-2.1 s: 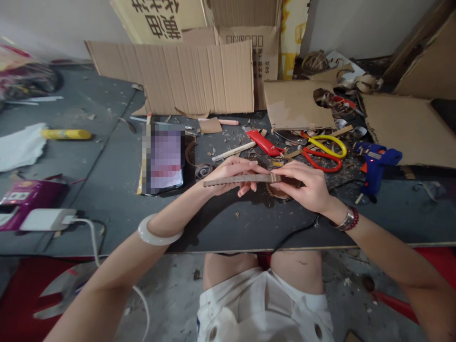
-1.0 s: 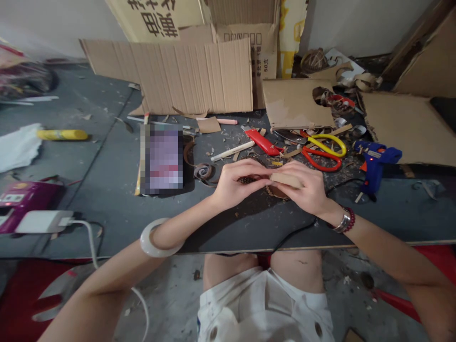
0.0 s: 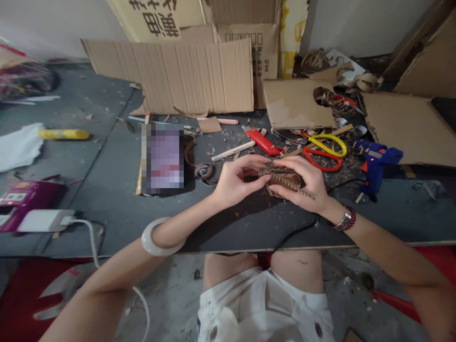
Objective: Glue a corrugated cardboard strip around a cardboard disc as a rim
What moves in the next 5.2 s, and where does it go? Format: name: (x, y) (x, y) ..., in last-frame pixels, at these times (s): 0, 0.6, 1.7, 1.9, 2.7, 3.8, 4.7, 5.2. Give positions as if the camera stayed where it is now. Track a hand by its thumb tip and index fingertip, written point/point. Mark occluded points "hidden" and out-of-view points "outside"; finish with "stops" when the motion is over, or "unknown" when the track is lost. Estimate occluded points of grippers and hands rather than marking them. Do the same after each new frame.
corrugated cardboard strip: (289, 184) (291, 178) (289, 169) (289, 168) (289, 172) (284, 162) (295, 170) (295, 168)
left hand: (272, 180)/(270, 163) (272, 175)/(272, 169) (269, 173)/(269, 171) (269, 173)/(268, 170) (271, 176)/(271, 172) (262, 163)/(262, 162) (269, 171)/(272, 169) (268, 171)/(270, 168)
right hand: (273, 188)/(273, 164) (277, 180)/(275, 174) (281, 176)/(280, 167) (280, 174)/(279, 167) (278, 179)/(275, 170) (284, 169)/(282, 147) (278, 175)/(274, 167) (280, 175)/(275, 166)

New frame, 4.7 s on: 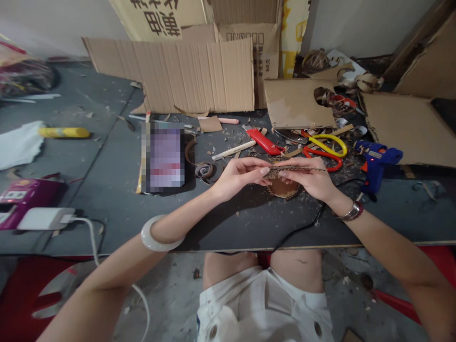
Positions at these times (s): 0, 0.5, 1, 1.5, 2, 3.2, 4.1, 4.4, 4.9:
corrugated cardboard strip: (295, 169) (296, 168) (295, 172) (295, 173) (285, 159) (279, 158) (270, 149) (252, 114) (241, 109)
red and yellow scissors: (314, 146) (314, 146) (314, 146) (314, 146) (314, 146) (308, 143) (300, 149) (293, 148) (289, 151)
left hand: (270, 171)/(272, 168) (269, 171)/(270, 167) (272, 176)/(272, 172) (276, 185)/(273, 177) (269, 171)/(264, 165) (266, 170)/(262, 162) (261, 160)/(256, 152) (241, 137)/(242, 140) (235, 133)/(237, 139)
right hand: (278, 175)/(274, 166) (281, 174)/(275, 165) (277, 180)/(273, 171) (275, 180)/(273, 174) (302, 155)/(293, 145) (322, 156)/(321, 141) (299, 159)/(312, 156) (290, 160)/(303, 160) (287, 165)/(299, 156)

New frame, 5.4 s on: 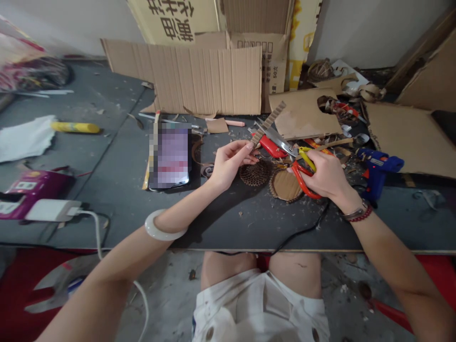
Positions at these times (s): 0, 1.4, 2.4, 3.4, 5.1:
corrugated cardboard strip: (268, 123) (271, 154) (288, 185) (283, 161) (273, 148)
left hand: (253, 144)/(254, 147) (265, 158)/(264, 167) (283, 188)/(282, 190) (278, 178)/(274, 173) (273, 170)/(268, 165)
right hand: (290, 170)/(301, 164) (299, 161)/(310, 160) (278, 190)/(272, 183) (298, 162)/(291, 159) unknown

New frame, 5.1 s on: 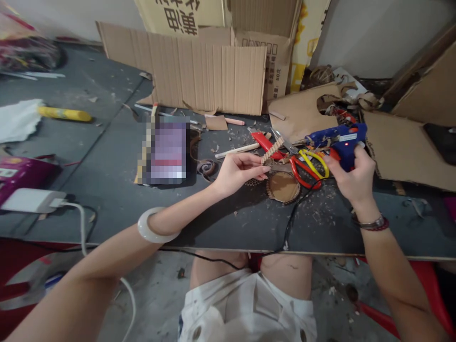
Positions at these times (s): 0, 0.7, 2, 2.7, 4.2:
corrugated cardboard strip: (273, 149) (276, 156) (270, 153) (264, 146) (266, 150)
blue hot glue gun: hidden (322, 153) (320, 156) (327, 150) (375, 169)

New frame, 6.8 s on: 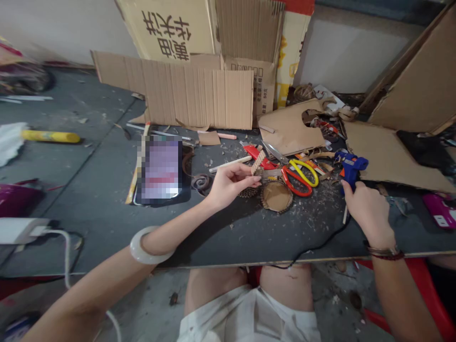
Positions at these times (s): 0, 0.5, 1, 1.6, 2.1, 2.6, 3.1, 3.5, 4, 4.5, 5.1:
corrugated cardboard strip: (258, 161) (259, 161) (265, 176) (264, 178) (263, 178) (265, 181) (265, 182) stops
left hand: (260, 180)/(254, 176) (260, 180)/(255, 176) (263, 189)/(260, 184) (264, 188)/(259, 183) (263, 188)/(259, 181) (263, 189)/(260, 181) (262, 187)/(262, 181) (259, 187)/(264, 184) stops
right hand: (342, 183)/(353, 192) (330, 175)/(328, 171) (281, 180)/(267, 175) (285, 181)/(269, 177) (283, 185)/(268, 181) (275, 181)/(277, 173) (272, 184)/(271, 181) (271, 185)/(271, 182) (272, 185)/(274, 184) (272, 186)/(273, 183) (272, 187)/(272, 181)

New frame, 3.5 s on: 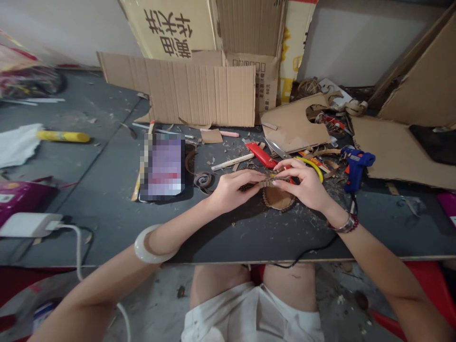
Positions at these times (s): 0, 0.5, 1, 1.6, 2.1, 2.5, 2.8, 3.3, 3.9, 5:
corrugated cardboard strip: (268, 182) (267, 183) (269, 181) (269, 182) (270, 186) (273, 184) (273, 185) (273, 182) (279, 160) (297, 150)
coiled corrugated cardboard disc: hidden hidden hidden hidden hidden hidden hidden hidden (253, 179) (249, 170)
left hand: (260, 185)/(266, 182) (261, 186)/(265, 184) (260, 185)/(264, 183) (260, 185)/(264, 184) (262, 189)/(266, 188) (261, 187)/(267, 187) (261, 187)/(267, 187) (259, 185)/(264, 185) (261, 191)/(260, 158) (253, 176)/(255, 158)
right hand: (273, 183)/(274, 180) (274, 183)/(277, 182) (274, 184)/(275, 181) (274, 185)/(274, 179) (272, 188)/(271, 188) (271, 188)/(270, 186) (271, 187)/(271, 187) (272, 187)/(273, 185) (287, 164)/(286, 166) (304, 149)/(302, 153)

